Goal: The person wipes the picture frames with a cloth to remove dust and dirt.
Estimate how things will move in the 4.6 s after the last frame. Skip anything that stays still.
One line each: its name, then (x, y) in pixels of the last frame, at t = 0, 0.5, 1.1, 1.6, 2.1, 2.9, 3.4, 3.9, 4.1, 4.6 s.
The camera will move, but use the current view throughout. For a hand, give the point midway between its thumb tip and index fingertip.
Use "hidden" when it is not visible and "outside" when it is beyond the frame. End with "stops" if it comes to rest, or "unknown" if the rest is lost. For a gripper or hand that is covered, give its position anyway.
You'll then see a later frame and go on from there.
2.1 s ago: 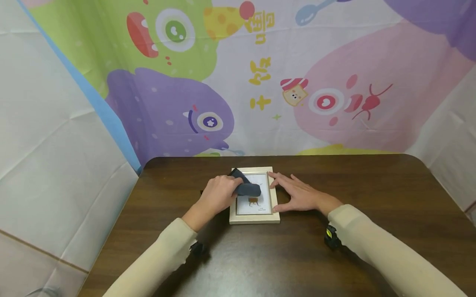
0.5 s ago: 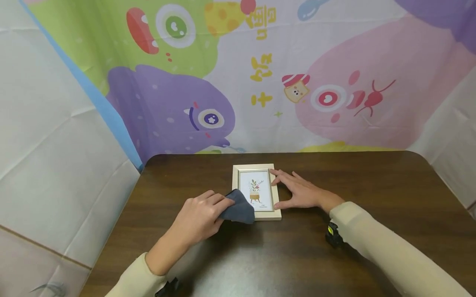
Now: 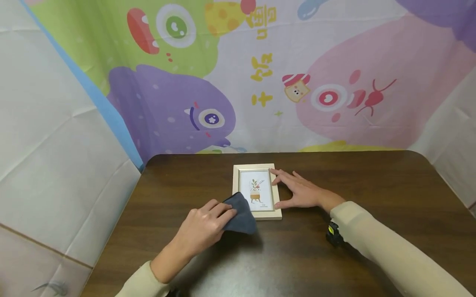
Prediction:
dark gray cleaning cloth: (239, 215) (236, 212) (240, 210) (250, 210) (257, 210) (237, 210) (254, 209) (248, 209) (238, 210) (237, 224)
left hand: (229, 210) (233, 221) (241, 221) (258, 218) (269, 219) (238, 217) (265, 217) (255, 219) (240, 218) (242, 235)

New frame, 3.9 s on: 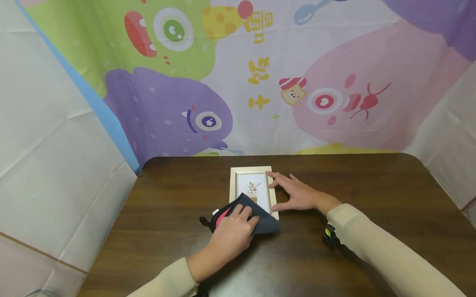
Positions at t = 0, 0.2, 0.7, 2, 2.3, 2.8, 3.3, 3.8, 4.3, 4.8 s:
dark gray cleaning cloth: (245, 211) (235, 212) (235, 227) (258, 223) (250, 224) (232, 226) (258, 224) (250, 223) (244, 202) (247, 194)
left hand: (252, 221) (238, 221) (239, 238) (274, 229) (261, 231) (244, 232) (274, 231) (261, 232) (232, 204) (238, 194)

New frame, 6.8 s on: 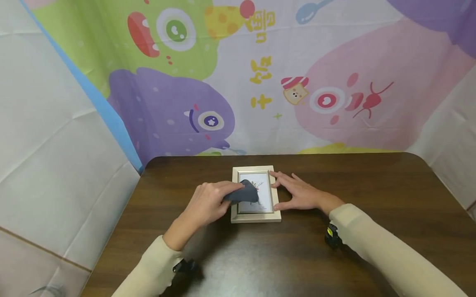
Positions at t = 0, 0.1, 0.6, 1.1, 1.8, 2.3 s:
dark gray cleaning cloth: (243, 193) (237, 189) (214, 176) (212, 178) (214, 191) (211, 205)
left hand: (235, 190) (228, 184) (208, 170) (204, 172) (208, 182) (212, 212)

